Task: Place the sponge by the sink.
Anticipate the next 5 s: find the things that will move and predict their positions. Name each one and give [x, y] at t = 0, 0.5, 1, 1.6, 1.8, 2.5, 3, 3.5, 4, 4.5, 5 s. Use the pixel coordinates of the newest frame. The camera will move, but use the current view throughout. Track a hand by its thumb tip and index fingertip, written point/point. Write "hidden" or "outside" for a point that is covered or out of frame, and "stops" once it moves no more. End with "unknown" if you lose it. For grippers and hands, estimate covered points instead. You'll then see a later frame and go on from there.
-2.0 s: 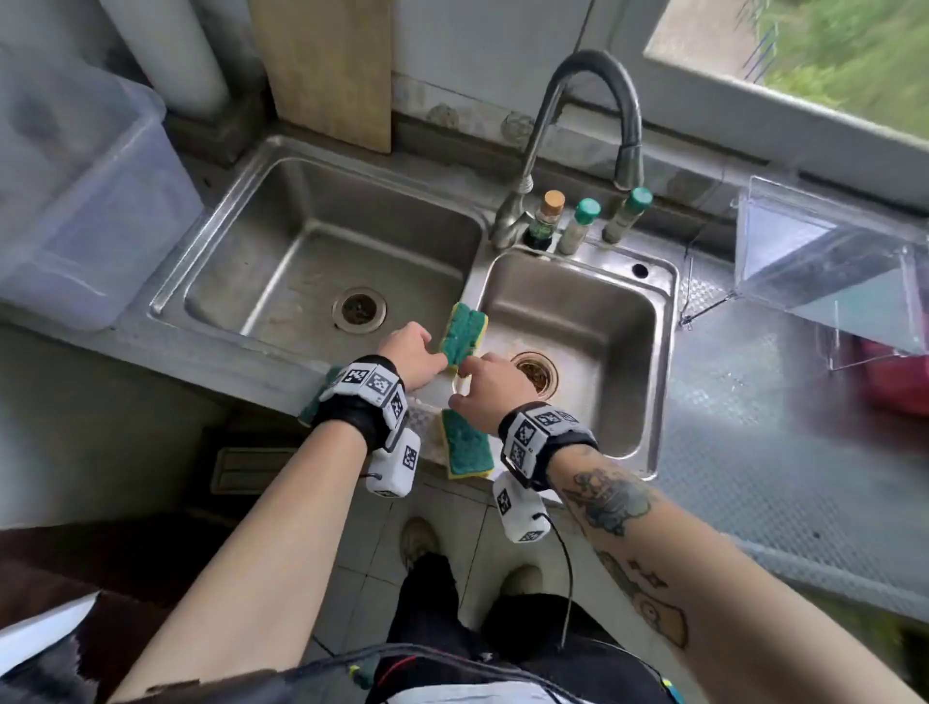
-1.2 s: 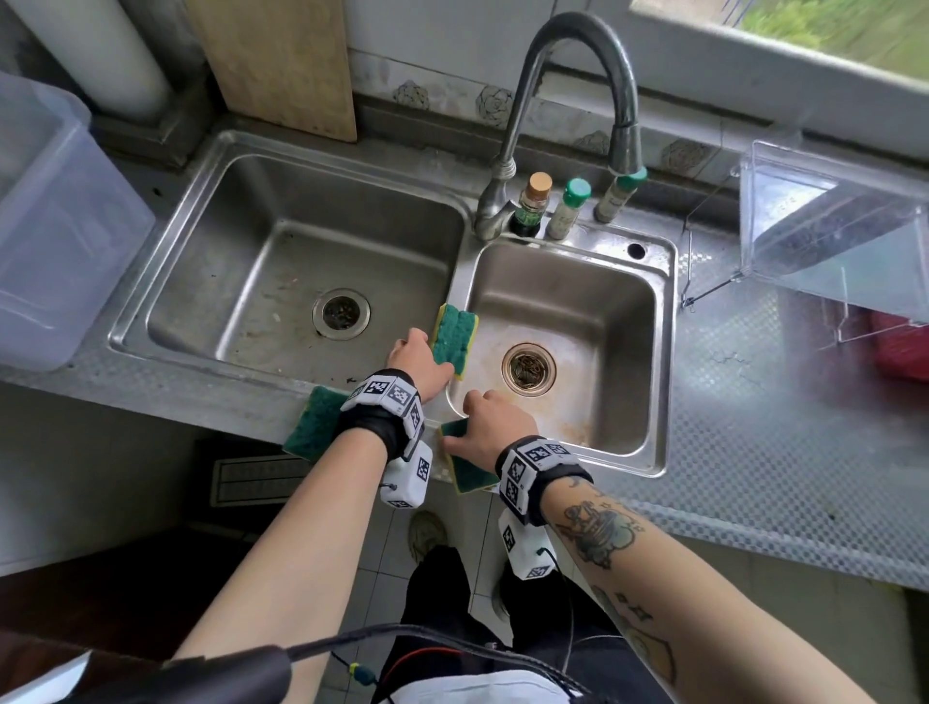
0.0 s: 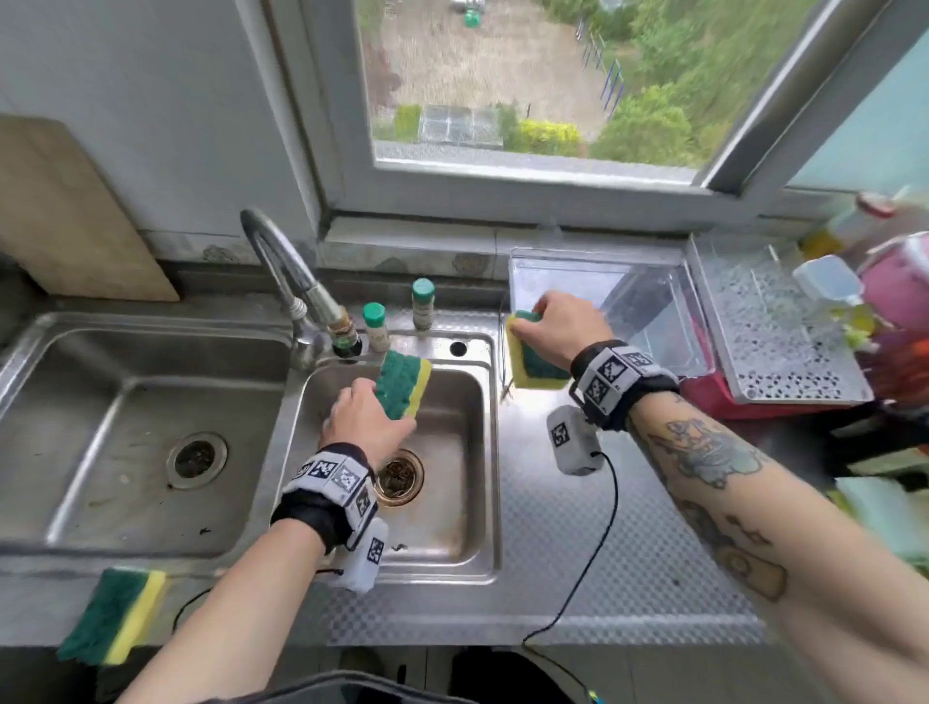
green and yellow sponge: [402, 385] [463, 340] [482, 318] [547, 238] [550, 245] [548, 251] [547, 257] [538, 265] stops
green and yellow sponge: [534, 351] [535, 280] [531, 280] hidden hidden hidden [536, 295] stops
green and yellow sponge: [113, 615] [113, 615] [113, 615] [113, 615] [113, 615] [113, 615] [113, 615] [113, 615] [113, 615] [180, 563] [181, 569]
left hand: [414, 416]/[378, 392] [473, 371]/[436, 346] [493, 348]/[457, 326] [573, 262]/[524, 246] [573, 271]/[525, 253] [573, 275]/[516, 260] [540, 304]/[515, 285] [528, 302]/[503, 287] [403, 415]/[391, 403] [136, 586]/[101, 564] [133, 608]/[88, 602]
right hand: [512, 320]/[534, 327] [523, 253]/[550, 237] [520, 247]/[553, 234] [583, 297]/[592, 289] [583, 331]/[589, 304] [582, 329]/[589, 301] [553, 294]/[552, 257] [561, 304]/[568, 257] [448, 368]/[447, 355] [213, 536]/[216, 497] [166, 553]/[172, 509]

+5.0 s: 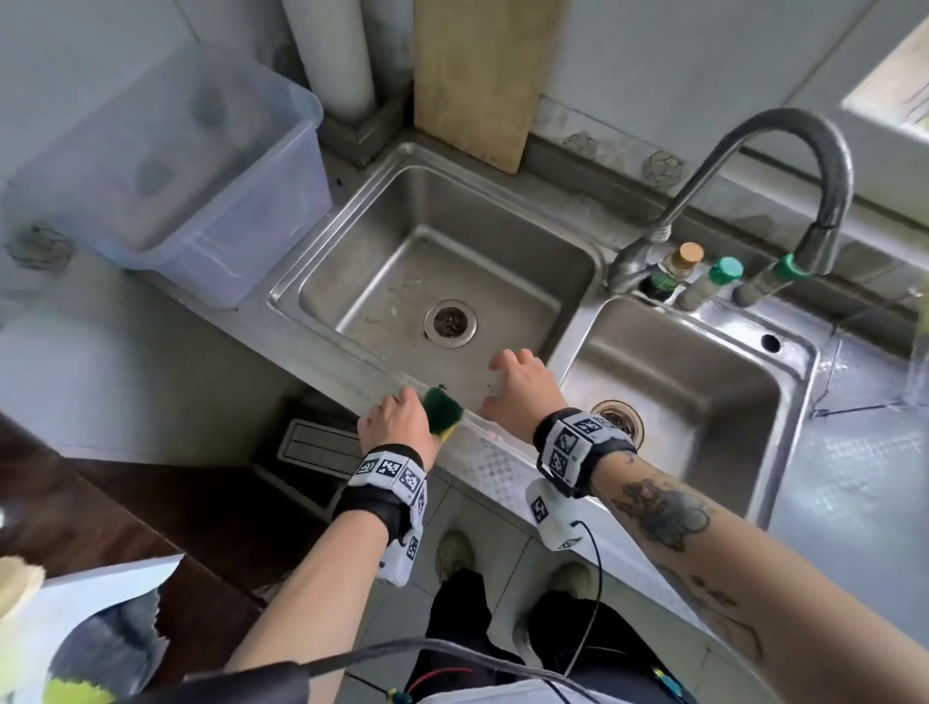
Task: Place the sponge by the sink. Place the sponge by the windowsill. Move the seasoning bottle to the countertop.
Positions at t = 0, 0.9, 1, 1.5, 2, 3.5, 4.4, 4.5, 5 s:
green and yellow sponge: [440, 412] [843, 393] [904, 376] outside outside outside stops
left hand: [443, 430]/[409, 406] [895, 401]/[900, 406] outside outside outside outside [716, 377]/[706, 366] [687, 369]/[678, 357] [727, 333]/[714, 299]
right hand: [488, 402]/[494, 367] [878, 446]/outside outside outside outside outside [856, 408]/[888, 376] [825, 398]/[854, 364] [773, 338]/[803, 302]

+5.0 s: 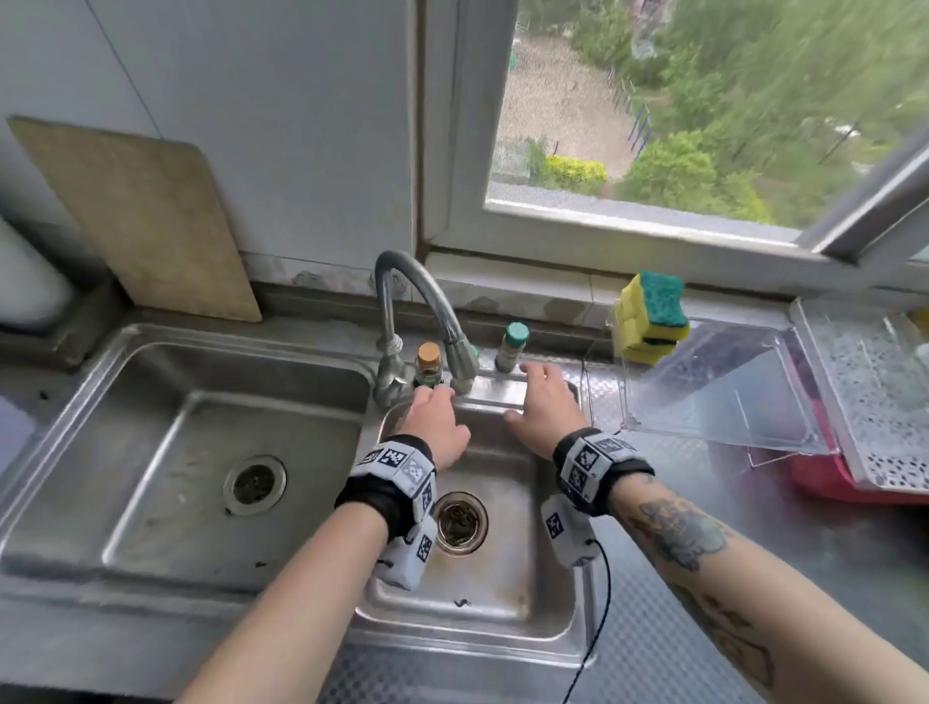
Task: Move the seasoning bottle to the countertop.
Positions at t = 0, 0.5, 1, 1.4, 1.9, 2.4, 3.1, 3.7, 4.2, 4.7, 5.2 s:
green-capped seasoning bottle: [462, 362] [460, 355] [500, 382] [584, 393] [736, 518] [789, 488] [774, 486] stops
green-capped seasoning bottle: [511, 347] [510, 346] [533, 372] [656, 450] [781, 504] [822, 498] [821, 505] [821, 505] [821, 505] [824, 505] [812, 509]
dark bottle with orange cap: [428, 367] [428, 367] [428, 367] [428, 367] [428, 367] [428, 367] [428, 367] [484, 398] [540, 429] [729, 506] hidden
left hand: [463, 428]/[450, 395] [467, 389]/[471, 338] [507, 382]/[499, 366] [608, 396]/[593, 374] [727, 518]/[726, 502] [780, 487]/[778, 468] [707, 493]/[700, 478] [436, 372]/[434, 336] [552, 443]/[543, 416] [718, 518]/[726, 502] [752, 481]/[758, 463]
right hand: [508, 412]/[521, 370] [515, 352]/[507, 325] [526, 373]/[536, 356] [651, 453]/[659, 427] [768, 514]/[793, 497] [796, 499]/[813, 495] [792, 566]/[825, 570] [668, 515]/[690, 534] [660, 504]/[673, 519] [771, 526]/[803, 520] [785, 506]/[808, 506]

